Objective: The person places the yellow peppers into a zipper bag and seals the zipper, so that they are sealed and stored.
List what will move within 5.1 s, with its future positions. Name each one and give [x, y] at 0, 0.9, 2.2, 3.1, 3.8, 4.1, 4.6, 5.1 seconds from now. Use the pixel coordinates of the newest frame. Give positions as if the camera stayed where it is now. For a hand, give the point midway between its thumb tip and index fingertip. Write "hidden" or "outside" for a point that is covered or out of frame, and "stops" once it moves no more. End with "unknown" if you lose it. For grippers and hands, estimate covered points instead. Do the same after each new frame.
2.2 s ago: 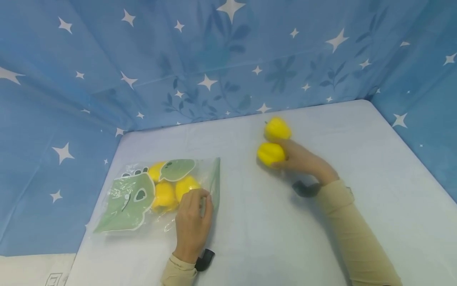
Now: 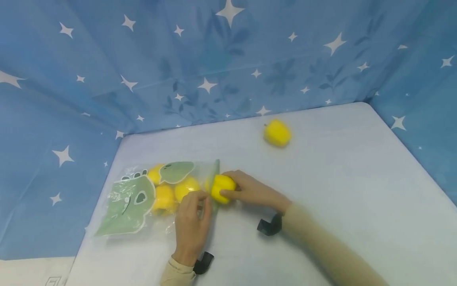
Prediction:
yellow bell pepper: [223, 188] [214, 188] [194, 188] [186, 187] stops
right hand: [224, 187] [222, 186] [212, 199] [206, 196] [219, 191] [235, 172] [275, 135] [293, 129]

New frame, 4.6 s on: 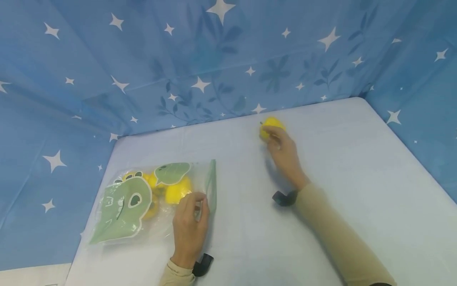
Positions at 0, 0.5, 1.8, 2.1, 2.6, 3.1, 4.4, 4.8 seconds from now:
yellow bell pepper: [272, 130] [274, 131] [260, 133] [255, 141] [245, 154] [238, 167] [213, 186] [210, 187]
right hand: [270, 134] [289, 127] [272, 136] [264, 144] [255, 153] [244, 165] [220, 181] [220, 182]

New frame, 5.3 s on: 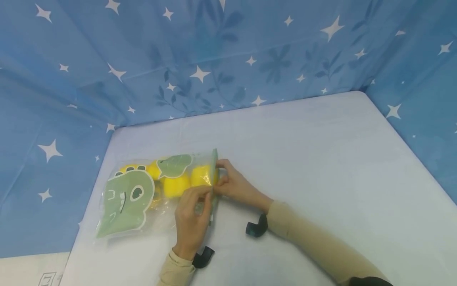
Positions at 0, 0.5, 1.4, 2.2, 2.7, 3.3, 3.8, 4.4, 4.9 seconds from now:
left hand: [214, 193] [214, 194] [213, 193] [216, 228] [213, 225] [215, 226] stops
right hand: [215, 177] [214, 180] [218, 178] [226, 212] [223, 227] [222, 229] [222, 223] [222, 209] [221, 201]

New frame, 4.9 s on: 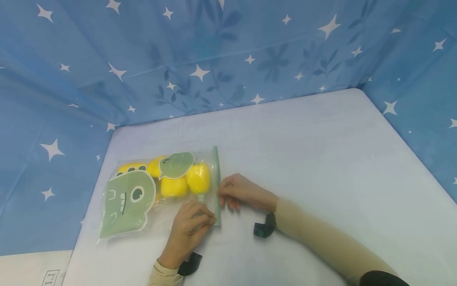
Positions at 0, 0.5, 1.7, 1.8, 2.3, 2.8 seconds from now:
clear zipper bag with green dinosaur print: [160, 192] [161, 192] [162, 192] [162, 192] [165, 193] [171, 193]
left hand: [217, 224] [217, 225] [217, 228] [217, 228] [219, 230] [225, 232]
right hand: [222, 198] [221, 192] [219, 178] [219, 176] [222, 169] [229, 159]

